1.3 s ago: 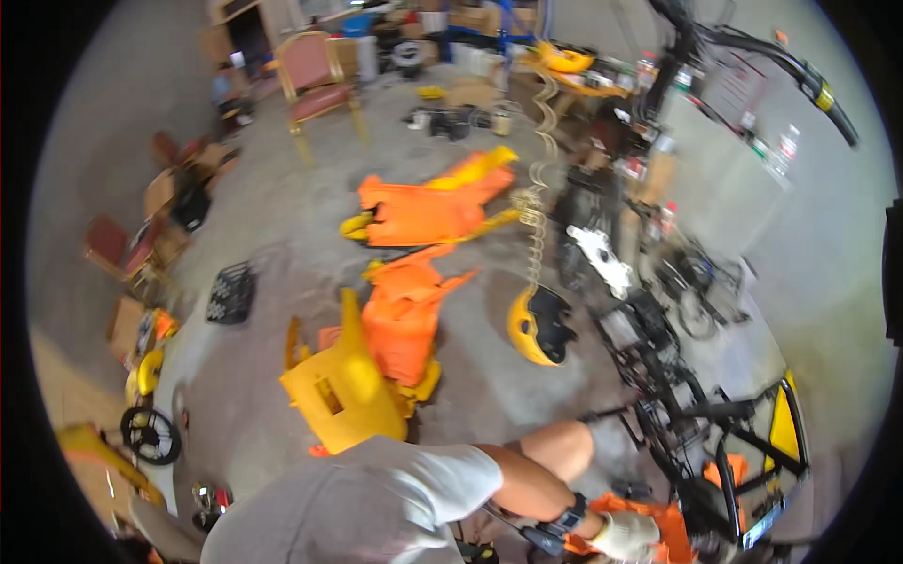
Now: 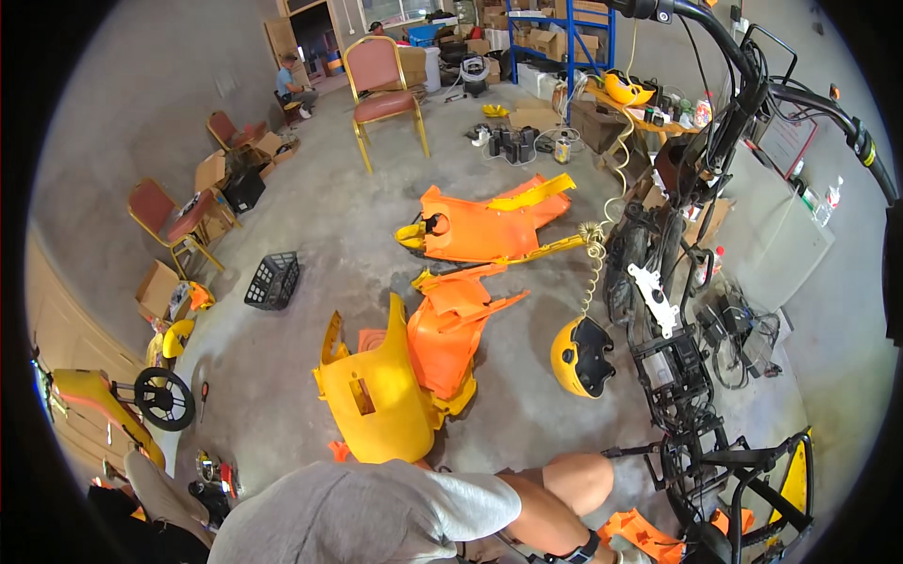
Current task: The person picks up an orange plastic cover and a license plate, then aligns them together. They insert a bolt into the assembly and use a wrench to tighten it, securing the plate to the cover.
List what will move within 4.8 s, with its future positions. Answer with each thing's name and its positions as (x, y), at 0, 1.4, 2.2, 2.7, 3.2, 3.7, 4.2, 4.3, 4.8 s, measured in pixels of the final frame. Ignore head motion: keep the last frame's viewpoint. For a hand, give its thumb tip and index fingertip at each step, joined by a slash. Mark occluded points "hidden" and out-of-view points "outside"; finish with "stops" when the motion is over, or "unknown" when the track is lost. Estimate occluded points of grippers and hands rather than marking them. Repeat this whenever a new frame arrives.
orange plastic cover with attached license plate: (642, 534) (632, 563) (637, 558) (629, 558) outside (644, 559) stops
left hand: outside outside/(620, 550) (650, 544)/(642, 539) (639, 544)/(633, 547) (647, 560)/(636, 553) (661, 554)/(643, 547) (663, 555)/(645, 546) stops
right hand: (626, 495)/(624, 491) outside outside outside outside outside outside/(608, 563) outside outside

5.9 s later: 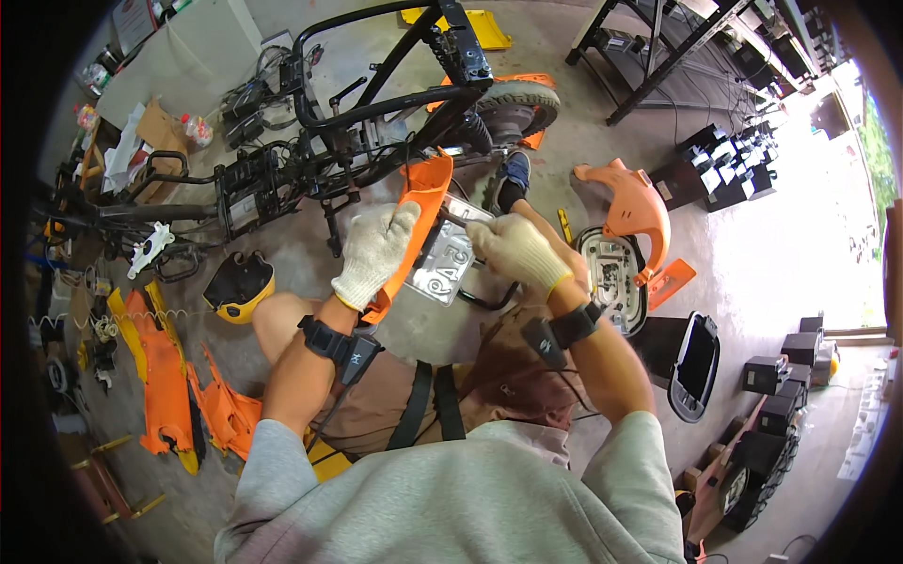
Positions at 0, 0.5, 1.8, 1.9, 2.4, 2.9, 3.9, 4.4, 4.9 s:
dark metal socket wrench: (460, 223) (446, 236) (450, 223) (454, 220) (465, 226) (461, 220) (451, 235) (452, 232) (457, 240)
left hand: (416, 208)/(400, 228) (411, 204)/(403, 229) (407, 206)/(403, 220) (402, 205)/(398, 222) (400, 219)/(403, 222) (396, 216)/(393, 224) (416, 215)/(406, 219) stops
right hand: (472, 231)/(484, 256) (440, 259)/(428, 269) (449, 241)/(432, 248) (455, 240)/(436, 245) (466, 243)/(458, 242) (484, 241)/(483, 243) (463, 240)/(465, 238) (468, 237)/(476, 247) (465, 253)/(460, 272)

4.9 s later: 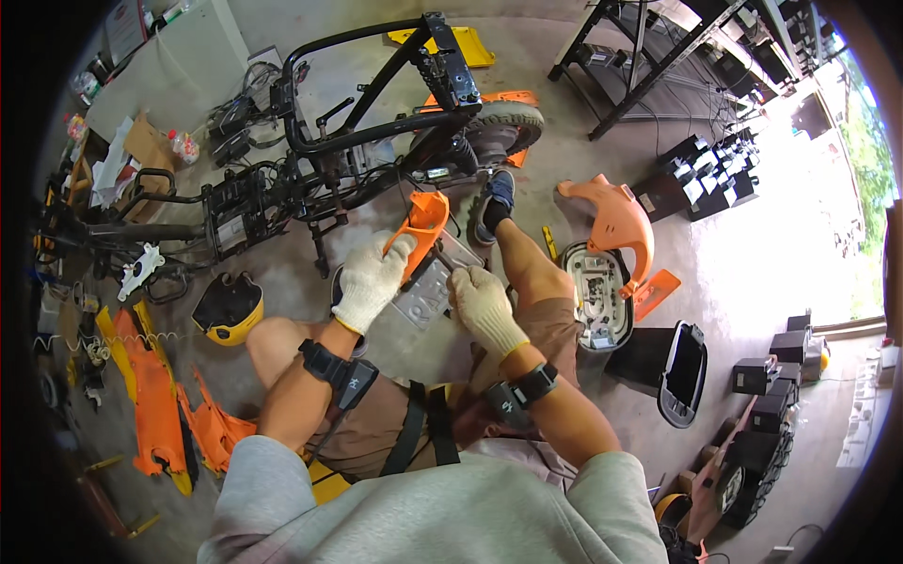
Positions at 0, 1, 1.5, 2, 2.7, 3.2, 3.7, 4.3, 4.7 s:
orange plastic cover with attached license plate: (419, 251) (420, 246) (415, 251) (412, 251) (415, 251) (406, 249) (400, 240) (405, 252) (408, 252)
dark metal socket wrench: (446, 262) (435, 265) (464, 261) (451, 250) (455, 244) (427, 259) (410, 294) (448, 237) (454, 230)
left hand: (410, 242)/(401, 256) (412, 233)/(405, 243) (412, 229)/(402, 240) (409, 229)/(399, 243) (412, 232)/(401, 245) (391, 222)/(391, 231) (389, 218)/(387, 226) (402, 223)/(393, 235) (405, 225)/(395, 237)
right hand: (454, 275)/(450, 293) (425, 290)/(416, 288) (487, 278)/(485, 281) (471, 251)/(480, 257) (476, 245)/(491, 253) (422, 282)/(427, 300) (430, 312)/(425, 311) (472, 233)/(481, 237) (478, 222)/(491, 227)

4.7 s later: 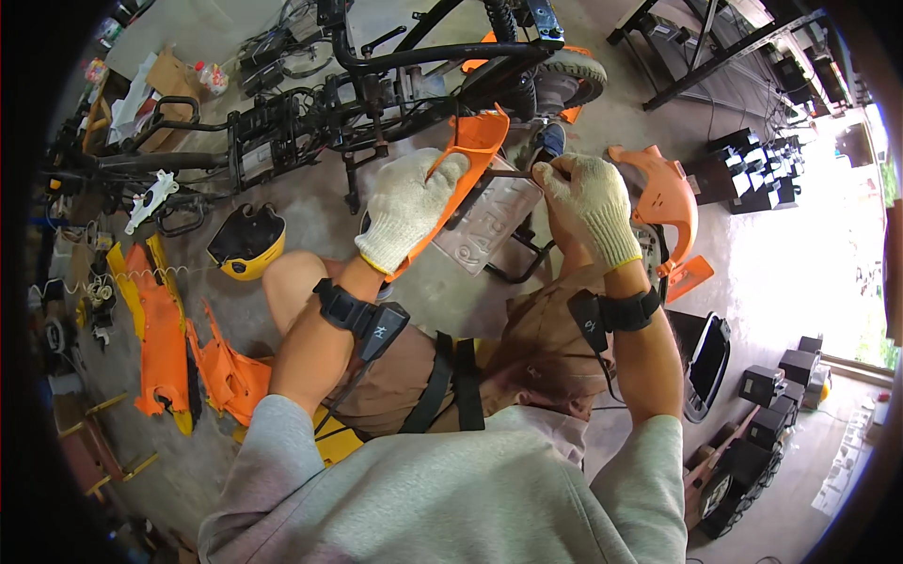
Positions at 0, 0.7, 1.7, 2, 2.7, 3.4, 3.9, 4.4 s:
orange plastic cover with attached license plate: (460, 190) (461, 196) (460, 190) (460, 190) (463, 190) (450, 182) (442, 181) (447, 192)
dark metal socket wrench: (512, 173) (482, 212) (507, 171) (511, 174) (504, 184) (487, 213) (462, 221) (459, 227)
left hand: (461, 160)/(446, 172) (455, 163)/(438, 189) (458, 163)/(447, 175) (455, 164)/(444, 177) (458, 174)/(440, 185) (444, 169)/(430, 178) (431, 163)/(422, 168) (430, 171)/(428, 176)
right hand: (542, 169)/(552, 177) (470, 235)/(456, 255) (537, 162)/(538, 161) (544, 167)/(546, 165) (533, 171)/(543, 180) (503, 236)/(489, 254) (452, 251)/(443, 263) (428, 254)/(429, 271)

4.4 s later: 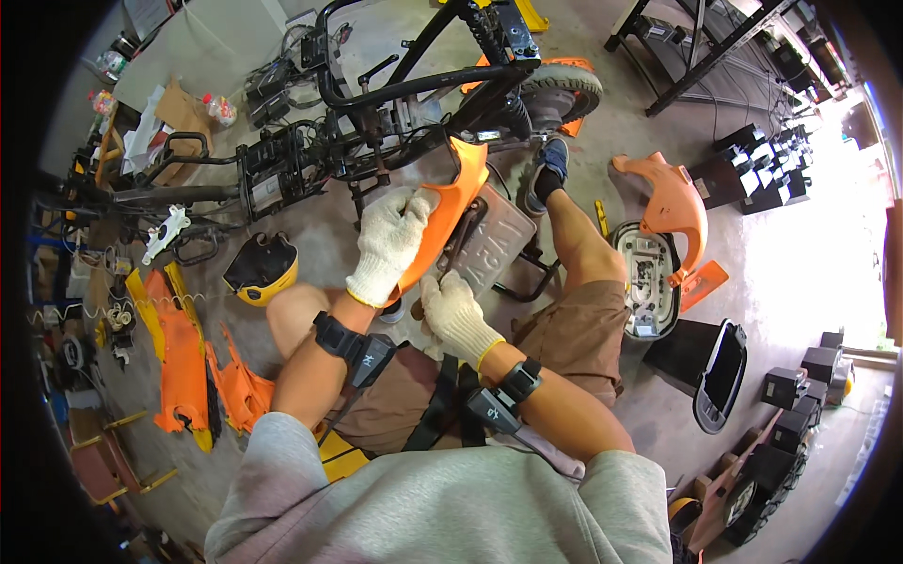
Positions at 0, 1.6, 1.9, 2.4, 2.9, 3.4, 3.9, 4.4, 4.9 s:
orange plastic cover with attached license plate: (443, 219) (440, 227) (439, 229) (419, 222) (415, 222) (414, 222) (430, 226) (432, 234) (432, 235)
dark metal socket wrench: (459, 251) (504, 220) (493, 225) hidden hidden hidden (490, 201) (486, 210) (479, 210)
left hand: (424, 200)/(424, 203) (439, 198)/(447, 197) (438, 191)/(452, 194) (423, 183)/(421, 182) (423, 179)/(418, 177) (424, 179)/(417, 177) (429, 195)/(431, 195) (439, 197)/(438, 194) (444, 205)/(439, 205)
right hand: (429, 279)/(432, 295) (497, 256)/(494, 247) (512, 239)/(520, 255) (484, 217)/(494, 219) (483, 207)/(491, 206) (487, 215)/(493, 211) (487, 207)/(517, 219) (508, 225)/(520, 226) (499, 215)/(516, 220)

